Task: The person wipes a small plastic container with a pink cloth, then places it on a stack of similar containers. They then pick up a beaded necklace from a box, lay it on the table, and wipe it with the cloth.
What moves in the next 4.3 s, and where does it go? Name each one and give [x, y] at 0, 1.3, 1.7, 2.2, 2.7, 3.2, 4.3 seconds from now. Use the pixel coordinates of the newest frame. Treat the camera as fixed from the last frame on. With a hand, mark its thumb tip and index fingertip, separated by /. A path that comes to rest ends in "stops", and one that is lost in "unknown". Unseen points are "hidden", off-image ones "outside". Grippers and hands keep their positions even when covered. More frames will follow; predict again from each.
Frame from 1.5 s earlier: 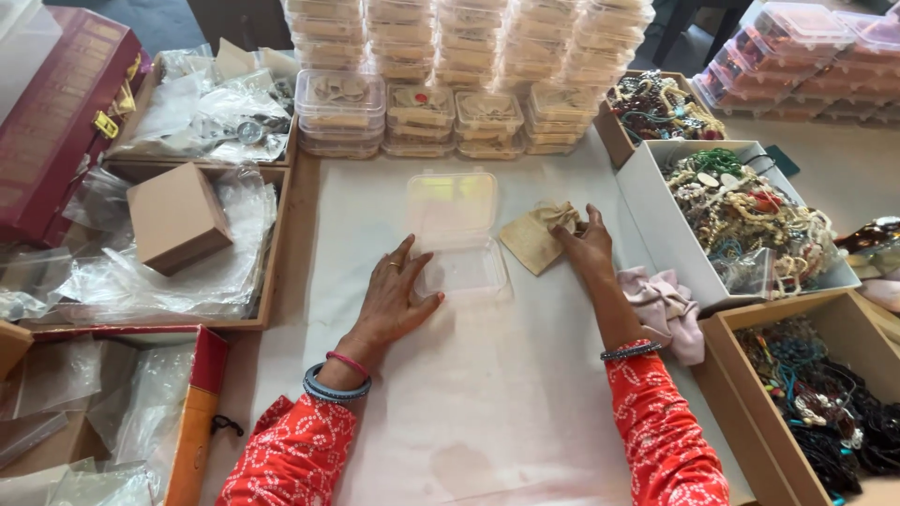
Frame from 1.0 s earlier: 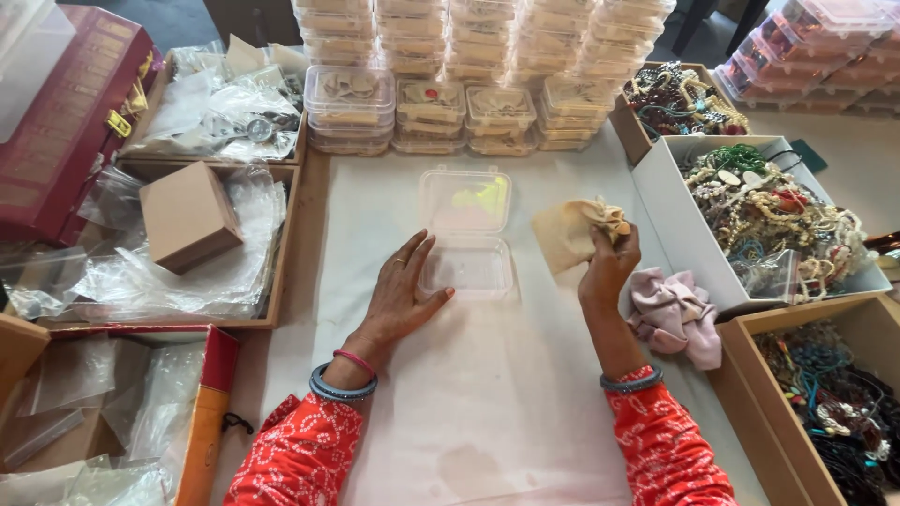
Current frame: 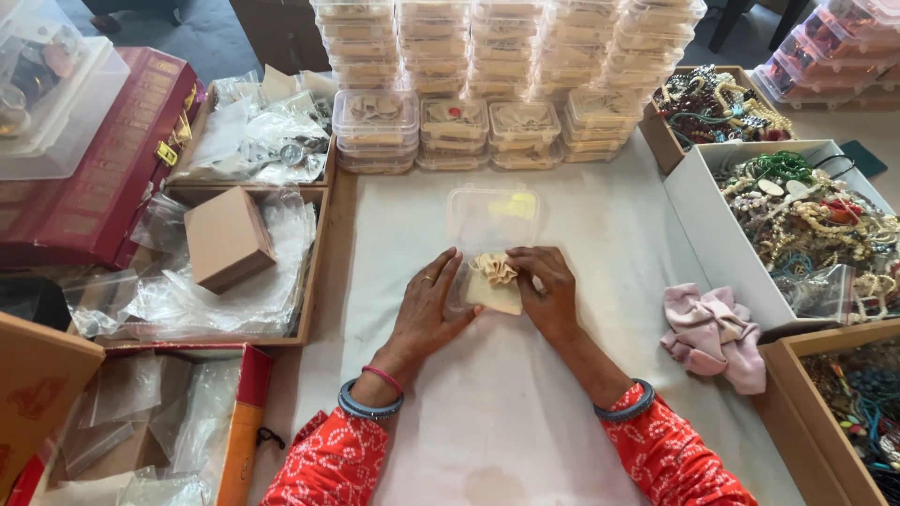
left hand: [479, 310]/[456, 253] [475, 308]/[473, 272] [475, 310]/[469, 282] [441, 302]/[451, 280] [464, 315]/[452, 288] stops
right hand: [518, 273]/[508, 260] [514, 264]/[513, 246] [548, 241]/[524, 244] [510, 287]/[511, 274] [513, 289]/[510, 269] [512, 313]/[505, 271] [508, 310]/[506, 269]

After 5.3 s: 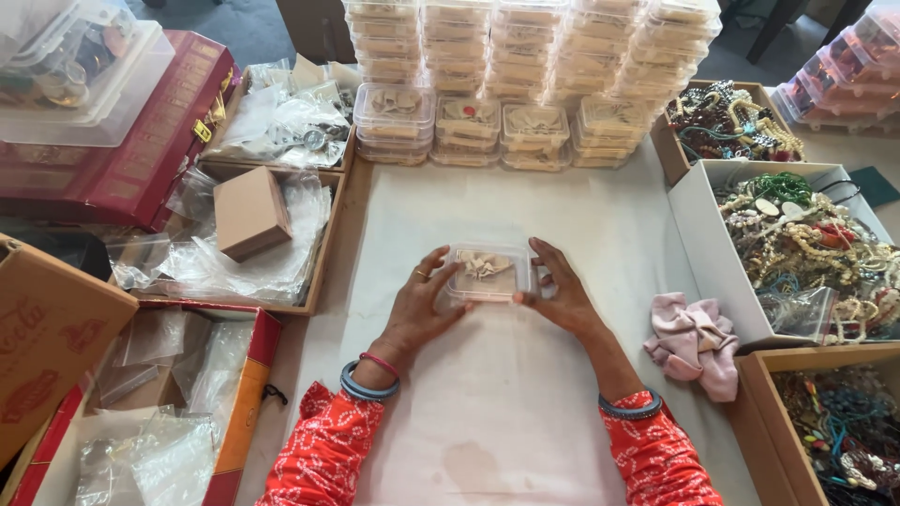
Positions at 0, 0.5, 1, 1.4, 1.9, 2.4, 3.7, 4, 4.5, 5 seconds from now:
clear plastic container with hinged lid: [489, 273] [490, 273] [480, 262] [437, 116] [390, 86] stops
beige drawstring pouch: [488, 271] [489, 270] [479, 260] [436, 114] [388, 85] stops
pink cloth: [693, 342] [693, 342] [693, 342] [693, 342] [693, 342] [693, 342] [659, 331] [637, 323] [521, 184] [488, 286]
left hand: [470, 307]/[459, 264] [467, 304]/[463, 264] [456, 295]/[444, 249] [423, 262]/[407, 241] [424, 263]/[414, 246] [424, 265]/[418, 250] [484, 373]/[481, 326] [463, 344]/[461, 320] [361, 310]/[356, 297] [349, 307]/[346, 290]
right hand: [516, 292]/[530, 248] [507, 305]/[529, 246] [512, 272]/[526, 251] [474, 125]/[476, 119] [426, 92]/[440, 90] [441, 97]/[450, 93] [644, 316]/[653, 295] [625, 350]/[638, 301] [511, 197]/[531, 171] [366, 341]/[358, 324]

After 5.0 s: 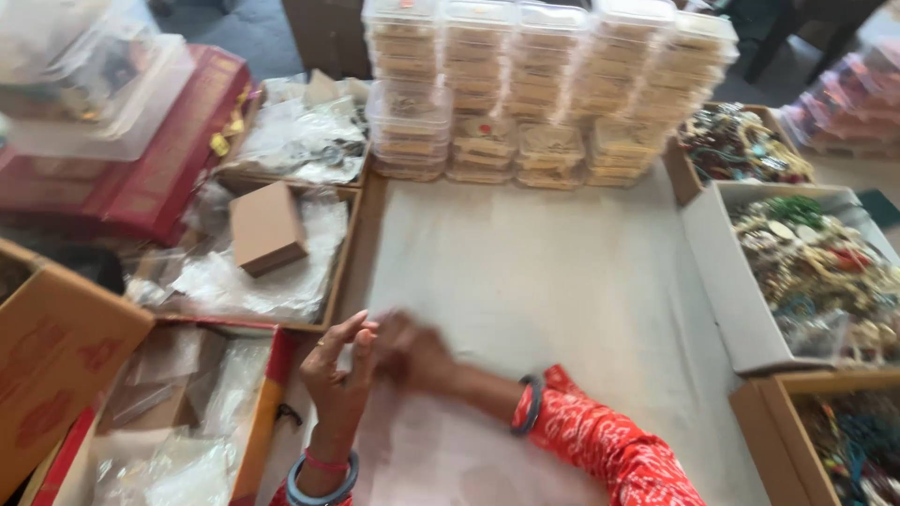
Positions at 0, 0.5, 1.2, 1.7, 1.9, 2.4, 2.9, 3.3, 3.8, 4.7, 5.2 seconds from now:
pink cloth: [499, 304] [455, 448] [684, 354] stops
pale pink beaded necklace: hidden hidden hidden hidden hidden hidden hidden outside outside outside [810, 328]
blue bead strand: hidden hidden hidden [874, 416] [871, 426] outside outside outside stops
left hand: [366, 330]/[362, 313] [380, 335]/[384, 319] [499, 323]/[501, 307] [508, 338]/[509, 325] [500, 338]/[502, 324] [494, 340]/[497, 327] [501, 338]/[505, 324] [504, 340]/[509, 324] [499, 340]/[503, 325] [506, 337]/[506, 322] [686, 327]/[697, 283]
right hand: [376, 361]/[368, 343] [477, 486]/[461, 471] [835, 420]/[843, 400] [865, 417]/[879, 400] [888, 443]/[897, 422] outside [877, 416]/[891, 401] outside outside outside [872, 315]/[849, 304]

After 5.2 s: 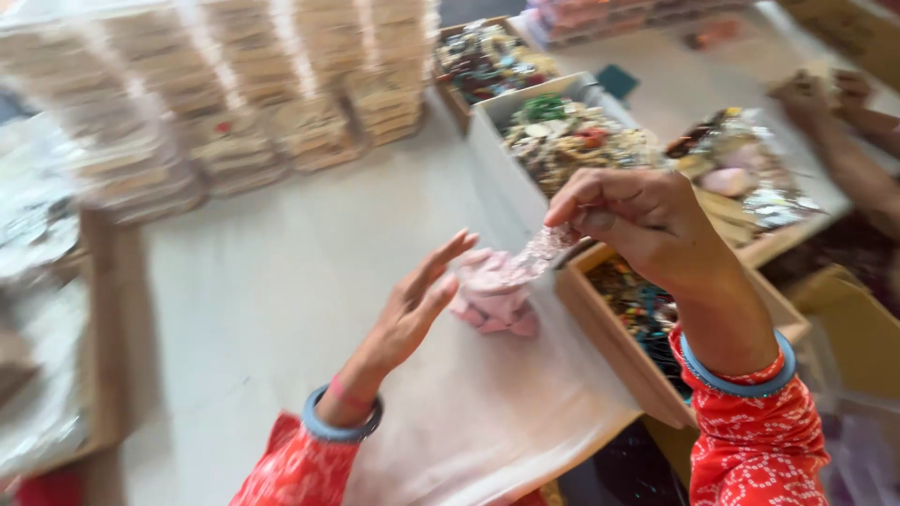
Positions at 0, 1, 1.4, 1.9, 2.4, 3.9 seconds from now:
pale pink beaded necklace: [541, 250] [347, 325] [342, 329] [353, 321] [343, 328] [330, 351]
left hand: [460, 285]/[463, 235] [264, 365]/[253, 353] [290, 380]/[278, 354] [272, 376]/[268, 370] [269, 377]/[266, 371] [245, 374]/[242, 373]
right hand: [579, 220]/[559, 218] [399, 285]/[395, 280] [399, 287]/[401, 283] [453, 257]/[453, 255] [410, 298]/[412, 294] [394, 317]/[393, 313]

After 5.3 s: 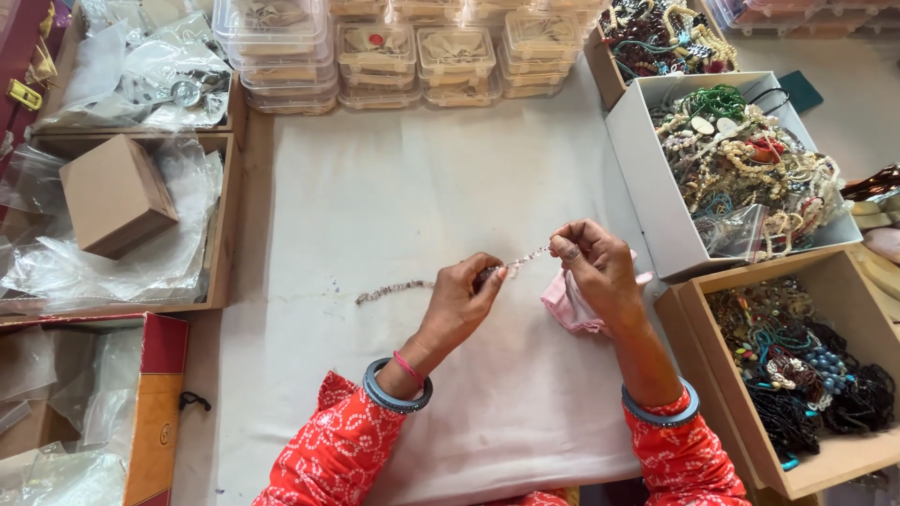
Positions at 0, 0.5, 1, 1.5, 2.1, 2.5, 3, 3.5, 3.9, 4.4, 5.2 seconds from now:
pale pink beaded necklace: [429, 284] [402, 287] [415, 285] [423, 285] [420, 286] [462, 269] [443, 277] [445, 274] [446, 282] [465, 283] [419, 290]
left hand: [506, 272]/[500, 270] [476, 246]/[487, 249] [497, 271]/[502, 238] [523, 268]/[527, 269] [521, 275]/[521, 276] [428, 293]/[434, 271] [351, 323]/[340, 308] [349, 308]/[349, 308] [337, 280]/[336, 285] [388, 268]/[374, 255] [524, 288]/[521, 270]
right hand: [558, 241]/[554, 242] [539, 256]/[539, 251] [551, 254]/[548, 252] [543, 259]/[532, 251] [529, 268]/[533, 265] [559, 252]/[554, 248] [568, 243]/[564, 242] [561, 245]/[559, 244] [567, 244]/[562, 242] [565, 246]/[561, 244] [566, 252]/[560, 254]

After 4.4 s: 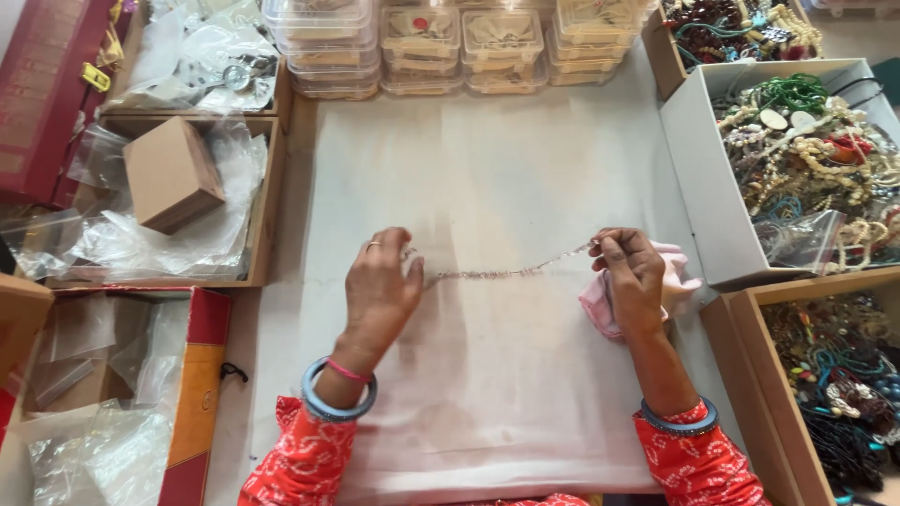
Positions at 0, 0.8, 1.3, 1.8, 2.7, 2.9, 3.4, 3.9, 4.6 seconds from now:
pale pink beaded necklace: [499, 274] [453, 278] [456, 278] [454, 279] [488, 284] [508, 294] [524, 296] stops
left hand: [423, 255]/[410, 240] [560, 283]/[558, 264] [565, 270]/[558, 272] [567, 276]/[565, 282] [422, 257]/[425, 249] [484, 276]/[486, 278] [521, 286]/[525, 292] [520, 292]/[526, 291] [520, 294]/[522, 277]
right hand: [608, 241]/[603, 239] [608, 247]/[601, 249] [594, 255]/[591, 255] [580, 265]/[576, 268] [547, 278]/[548, 279] [533, 295]/[537, 290] stops

